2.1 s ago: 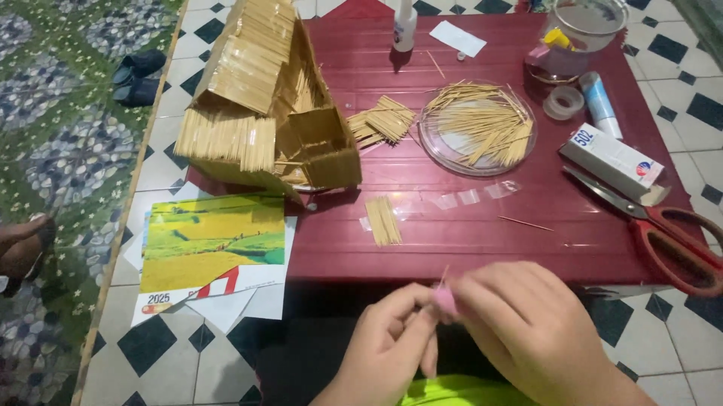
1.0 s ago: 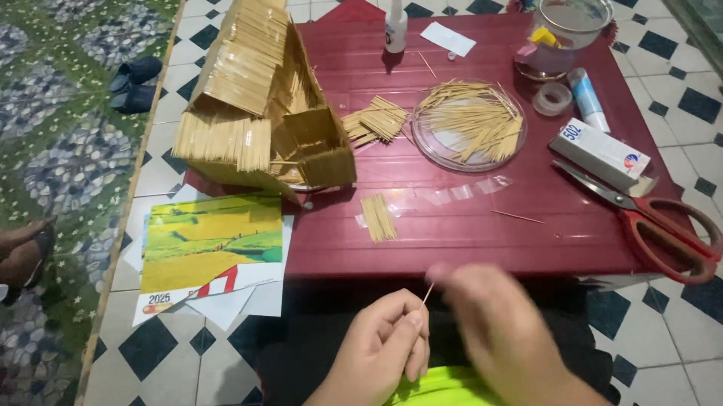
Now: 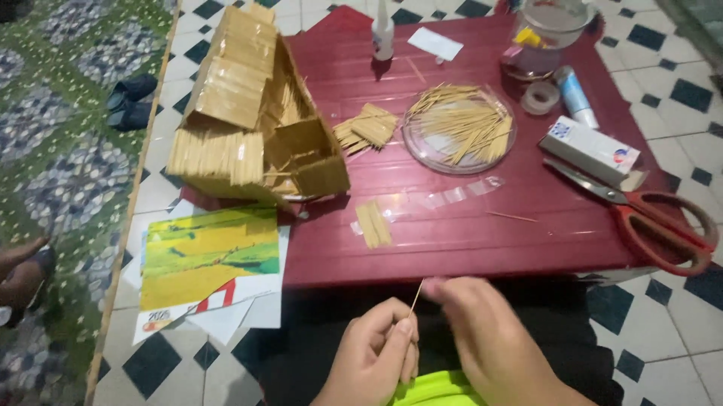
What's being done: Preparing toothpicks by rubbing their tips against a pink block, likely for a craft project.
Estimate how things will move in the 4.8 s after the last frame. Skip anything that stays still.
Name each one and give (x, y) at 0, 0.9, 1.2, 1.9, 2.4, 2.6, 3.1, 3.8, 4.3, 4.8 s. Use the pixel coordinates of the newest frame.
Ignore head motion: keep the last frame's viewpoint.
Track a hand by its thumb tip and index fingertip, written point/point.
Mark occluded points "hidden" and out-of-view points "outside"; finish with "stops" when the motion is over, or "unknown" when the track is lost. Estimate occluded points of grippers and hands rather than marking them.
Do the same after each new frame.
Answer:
pink sanding block: (435, 289) (464, 303) (430, 304) (471, 282) (460, 285) (432, 293) (476, 319) (474, 322) (462, 341) (460, 335)
wooden toothpick: (415, 300) (424, 302) (419, 321) (426, 306) (427, 305) (419, 307) (435, 323) (435, 322) (425, 327) (422, 297)
left hand: (409, 320)/(412, 344) (415, 323)/(417, 348) (417, 326)/(420, 351) (418, 326)/(424, 350) (418, 324)/(426, 349) (416, 323)/(419, 351) (425, 331)/(431, 357) (427, 319)/(437, 316) (418, 315)/(439, 324) (431, 311)/(450, 312)
right hand: (448, 314)/(430, 286) (470, 320)/(475, 287) (452, 321)/(450, 280) (483, 306)/(482, 261) (475, 308)/(468, 260) (445, 315)/(432, 269) (451, 320)/(452, 329) (447, 314)/(444, 335) (423, 346)/(414, 339) (424, 336)/(437, 356)

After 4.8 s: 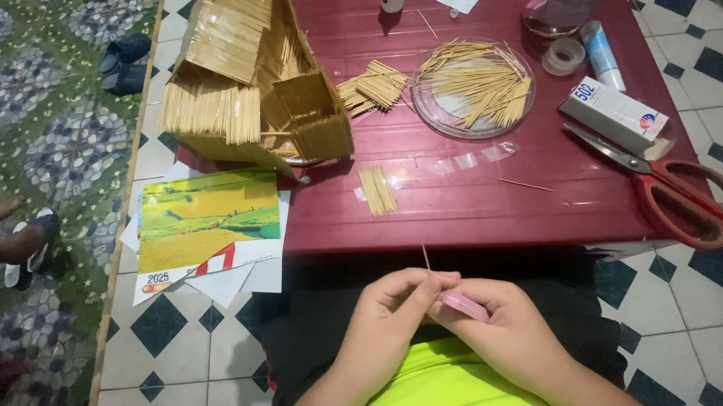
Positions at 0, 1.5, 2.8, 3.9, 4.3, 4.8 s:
pink sanding block: (465, 306) (438, 252) (444, 250) (454, 226) stops
wooden toothpick: (428, 266) (426, 270) (428, 267) (417, 273) (415, 277) (424, 225)
left hand: (438, 280)/(458, 281) (423, 281)/(433, 303) (420, 286)/(433, 309) (420, 277)/(436, 296) (420, 282)/(433, 304) (397, 264)/(415, 266)
right hand: (428, 306)/(441, 325) (458, 274)/(436, 247) (474, 271)/(446, 246) (417, 309)/(417, 245) (421, 312)/(411, 244) (433, 270)/(418, 189)

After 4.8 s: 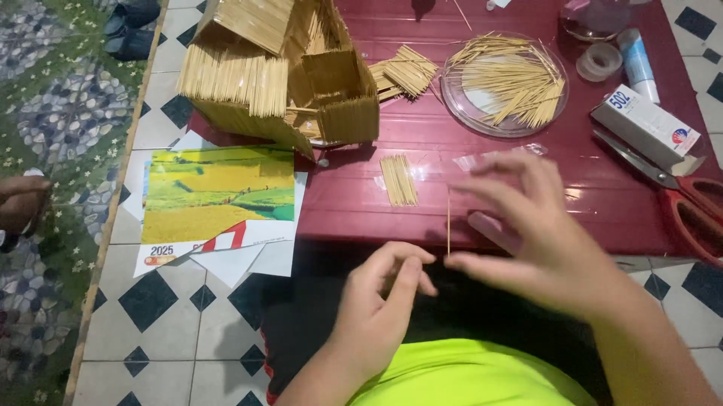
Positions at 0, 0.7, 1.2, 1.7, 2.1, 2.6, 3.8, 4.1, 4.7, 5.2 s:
pink sanding block: (495, 231) (495, 231) (495, 231) (495, 231) (495, 231) (495, 231) (495, 231) (495, 231) (508, 217) (509, 254)
wooden toothpick: (448, 221) (413, 180) (411, 180) (410, 179) hidden hidden hidden hidden hidden hidden
wooden toothpick: hidden hidden hidden hidden hidden (546, 189) (481, 222) (458, 221) (454, 223) (481, 246)
left hand: (416, 259)/(433, 263) (387, 208)/(405, 182) (390, 211)/(411, 183) (391, 211)/(412, 186) (391, 212)/(412, 189) (398, 212)/(415, 187) (466, 223)/(485, 211) (460, 232)/(473, 228) (444, 230)/(458, 236) (469, 259)/(476, 277)
right hand: (453, 268)/(446, 182) (423, 206)/(411, 162) (421, 207)/(409, 161) (423, 205)/(410, 162) (488, 169)/(486, 134) (552, 192)/(552, 197) (489, 244)/(484, 236) (461, 256)/(462, 245) (513, 239)/(507, 216) (515, 282)/(483, 252)

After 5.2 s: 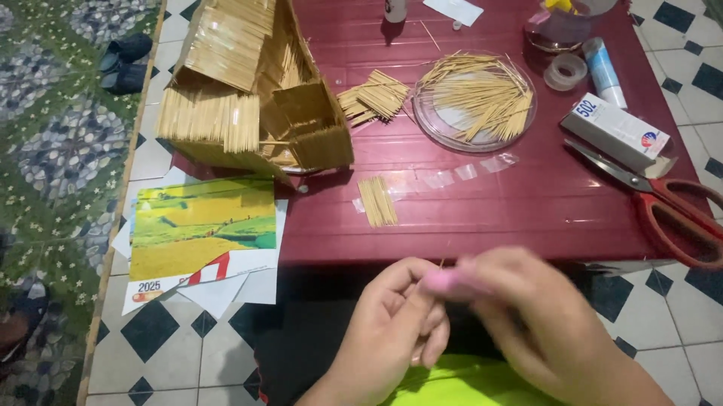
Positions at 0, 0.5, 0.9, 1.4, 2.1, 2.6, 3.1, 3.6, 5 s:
pink sanding block: (450, 282) (452, 298) (465, 254) (445, 268) (468, 264) (462, 256) (466, 258) (455, 270) (428, 279)
wooden toothpick: (442, 267) (437, 270) (429, 266) (417, 267) (425, 270) (426, 267) (428, 267) (426, 270) (420, 286)
left hand: (435, 279)/(445, 296) (428, 287)/(439, 303) (421, 285)/(427, 309) (411, 278)/(416, 302) (419, 286)/(423, 308) (418, 283)/(424, 308) (420, 282)/(424, 307) (419, 286)/(424, 308) (424, 294)/(427, 314)
right hand: (481, 299)/(447, 272) (482, 305)/(474, 286) (495, 267)/(493, 229) (484, 287)/(479, 250) (504, 275)/(496, 243) (497, 273)/(485, 236) (498, 273)/(487, 239) (482, 285)/(474, 249) (458, 283)/(443, 261)

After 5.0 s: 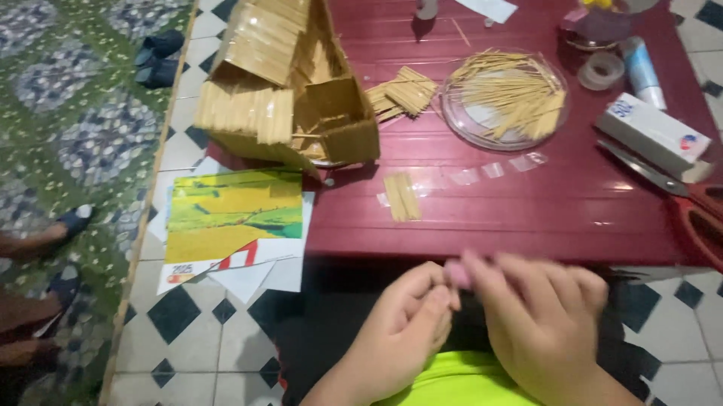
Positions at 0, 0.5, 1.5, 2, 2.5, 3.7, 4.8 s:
pink sanding block: (458, 274) (450, 281) (458, 290) (471, 265) (483, 265) (462, 270) (481, 267)
wooden toothpick: (445, 282) (447, 278) (450, 270) (451, 258) (456, 270) (448, 276) (459, 280)
left hand: (449, 290)/(452, 310) (440, 289)/(451, 308) (446, 289)/(450, 302) (449, 283)/(450, 293) (447, 288)/(456, 305) (443, 291)/(452, 311) (461, 305)/(456, 312)
right hand: (483, 281)/(468, 259) (480, 289)/(460, 266) (462, 285)/(487, 314) (477, 279)/(472, 256) (507, 287)/(490, 261) (487, 289)/(468, 255) (502, 297)/(486, 258)

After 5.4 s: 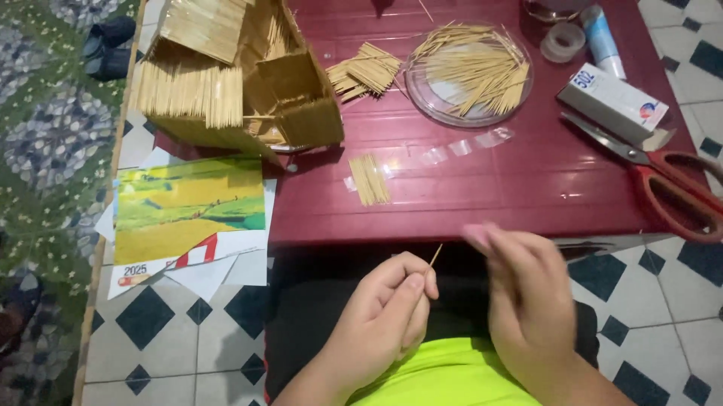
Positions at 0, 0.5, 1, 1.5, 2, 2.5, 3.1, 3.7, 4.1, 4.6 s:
pink sanding block: (477, 236) (456, 231) (432, 242) (431, 247) (437, 268) (449, 268) (448, 221) (490, 237) (479, 282) (474, 296)
wooden toothpick: (433, 259) (422, 253) (414, 254) (414, 259) (430, 251) (421, 250) (420, 255) (442, 275) (423, 292) (432, 279)
left hand: (423, 276)/(432, 298) (413, 271)/(419, 291) (406, 264)/(414, 287) (410, 268)/(416, 290) (420, 269)/(424, 294) (409, 269)/(421, 288) (413, 273)/(419, 294) (434, 290)/(431, 306) (434, 296)/(435, 298) (446, 293)/(444, 295)
right hand: (499, 262)/(491, 226) (480, 256)/(459, 223) (469, 258)/(428, 242) (467, 260)/(425, 245) (458, 278)/(423, 265) (460, 280)/(428, 257) (484, 261)/(444, 227) (486, 263)/(478, 210) (451, 282)/(443, 276) (438, 306)/(455, 320)

